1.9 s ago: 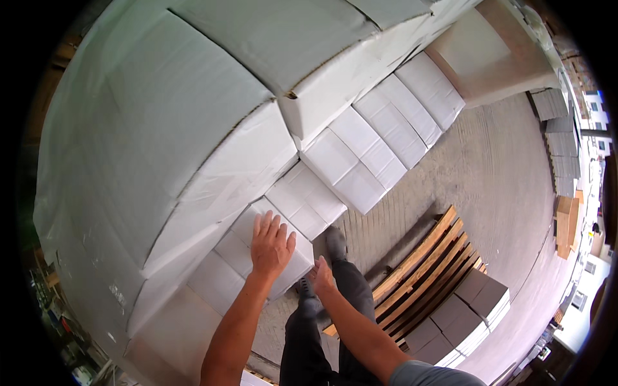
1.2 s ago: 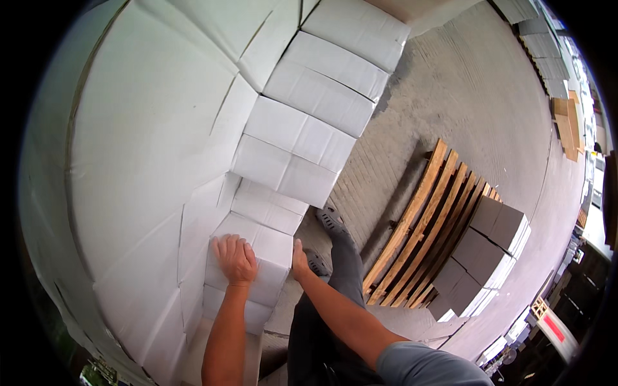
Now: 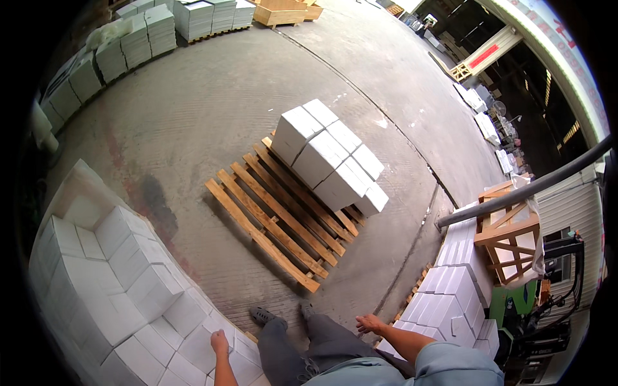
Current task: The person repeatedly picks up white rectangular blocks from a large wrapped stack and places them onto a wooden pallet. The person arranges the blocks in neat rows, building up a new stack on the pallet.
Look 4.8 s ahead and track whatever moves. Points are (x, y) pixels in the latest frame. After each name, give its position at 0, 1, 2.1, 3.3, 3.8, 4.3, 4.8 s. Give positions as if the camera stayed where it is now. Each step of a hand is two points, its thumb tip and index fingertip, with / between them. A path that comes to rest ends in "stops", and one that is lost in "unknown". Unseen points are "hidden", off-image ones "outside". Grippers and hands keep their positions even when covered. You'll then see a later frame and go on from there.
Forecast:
left hand: (219, 330)/(220, 334) (291, 318)/(288, 322) (346, 306)/(343, 310) (391, 224)/(387, 229) (361, 197)/(354, 202) (357, 190)/(350, 195) (368, 183)/(361, 187)
right hand: (357, 317)/(356, 321) (402, 320)/(395, 323) (438, 283)/(433, 287) (425, 216)/(421, 222) (387, 198)/(384, 205) (380, 199)/(378, 205) (381, 196)/(378, 202)

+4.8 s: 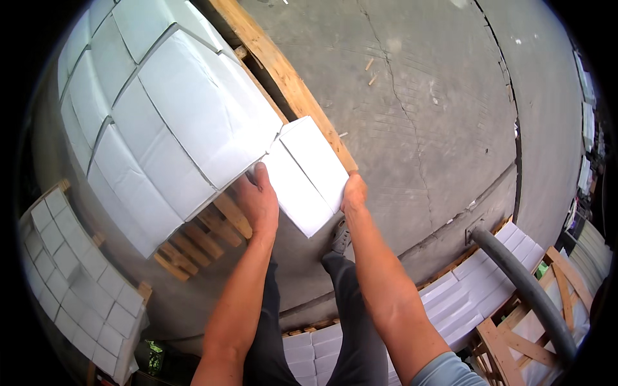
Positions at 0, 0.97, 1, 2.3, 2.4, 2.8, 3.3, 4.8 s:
white cardboard box: (304, 177) (296, 200) (296, 201) outside outside outside outside (76, 323)
left hand: (260, 165)/(246, 165) (244, 176)/(257, 178) (244, 179)/(257, 181) outside/(196, 381) outside/(190, 385) outside outside (74, 324)/(82, 326)
right hand: (352, 173)/(342, 181) (353, 196)/(346, 197) (352, 198)/(344, 199) (325, 373)/(315, 365) (316, 383)/(307, 373) outside outside (68, 294)/(73, 294)

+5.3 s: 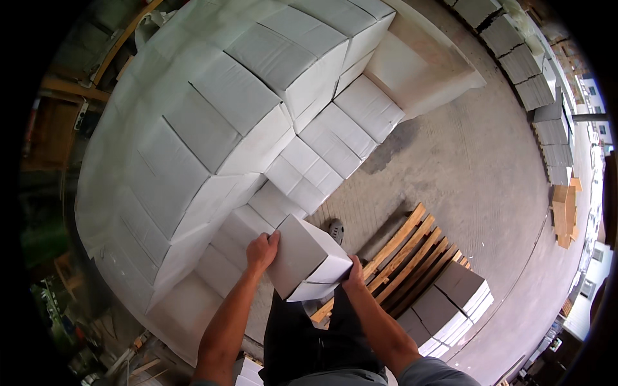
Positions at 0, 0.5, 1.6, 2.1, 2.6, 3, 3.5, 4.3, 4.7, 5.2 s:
white cardboard box: (307, 259) (299, 235) (292, 228) (273, 209) (273, 206) (298, 196) (326, 242) stops
left hand: (276, 232)/(270, 241) (270, 216)/(265, 227) (266, 208)/(261, 216) (276, 240)/(266, 228) (283, 226)/(268, 212) (280, 224)/(267, 208) (267, 235)/(259, 224) (279, 234)/(270, 235) (291, 262)/(282, 257) (293, 262)/(289, 257)
right hand: (350, 254)/(344, 254) (346, 237)/(340, 240) (338, 237)/(332, 238) (319, 231)/(309, 233) (301, 216)/(290, 210) (321, 222)/(314, 226) (377, 309)/(370, 311) (307, 358)/(300, 353) (316, 372)/(310, 366) (329, 377)/(324, 371)

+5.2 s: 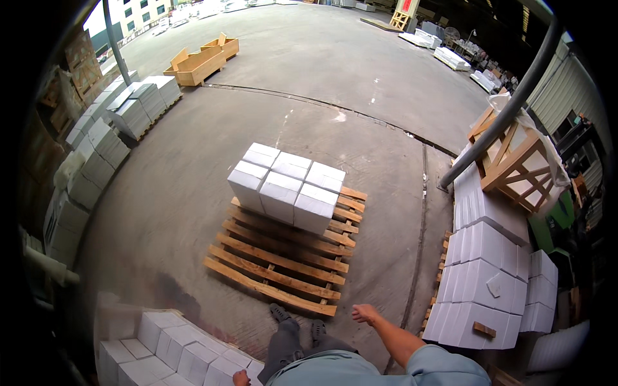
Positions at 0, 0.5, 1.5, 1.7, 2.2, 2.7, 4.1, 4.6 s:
white cardboard box: (315, 208) (315, 208) (315, 208) (316, 214) (314, 218) (314, 224) (304, 292) (249, 323)
left hand: (242, 370)/(244, 372) (230, 308)/(232, 310) (285, 233)/(290, 241) (286, 223)/(292, 228) (289, 216)/(296, 214) (289, 219)/(296, 218) (280, 308)/(284, 305) (238, 348)/(242, 342)
right hand: (353, 307)/(353, 310) (362, 304)/(361, 309) (339, 203)/(342, 205) (335, 198)/(336, 204) (337, 207)/(339, 213) (337, 216)/(334, 221) (311, 265)/(309, 271) (242, 293)/(244, 300)

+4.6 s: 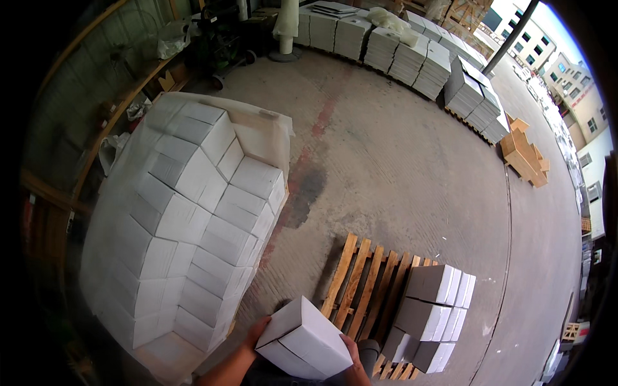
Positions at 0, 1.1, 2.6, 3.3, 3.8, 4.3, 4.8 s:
white cardboard box: (304, 340) (276, 207) (249, 177) (249, 167) stops
left hand: (267, 319)/(275, 321) (243, 212)/(250, 211) (228, 172)/(226, 183) (223, 166)/(226, 187) (268, 212)/(260, 217) (318, 219)/(310, 220) (365, 243)/(357, 244)
right hand: (341, 336)/(331, 334) (308, 197)/(299, 203) (280, 176)/(271, 180) (330, 259)/(324, 265) (337, 337)/(330, 337) (337, 354)/(330, 352) (337, 369)/(330, 366)

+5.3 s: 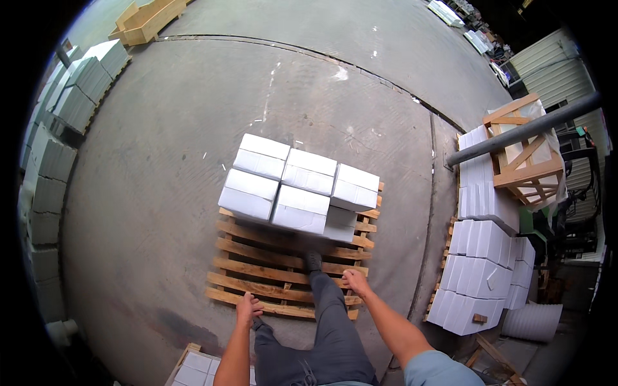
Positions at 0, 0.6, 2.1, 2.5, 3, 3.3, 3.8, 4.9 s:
white cardboard box: (300, 209) (299, 216) (286, 316) (245, 375) outside outside outside outside
left hand: (247, 293)/(253, 295) (270, 220)/(279, 218) (268, 345)/(271, 337) outside outside outside outside outside
right hand: (345, 272)/(343, 273) (306, 201)/(311, 191) (284, 287)/(287, 292) (221, 356)/(228, 356) (204, 374)/(212, 377) (207, 368)/(212, 374) (215, 371)/(221, 373) (196, 371)/(207, 368)

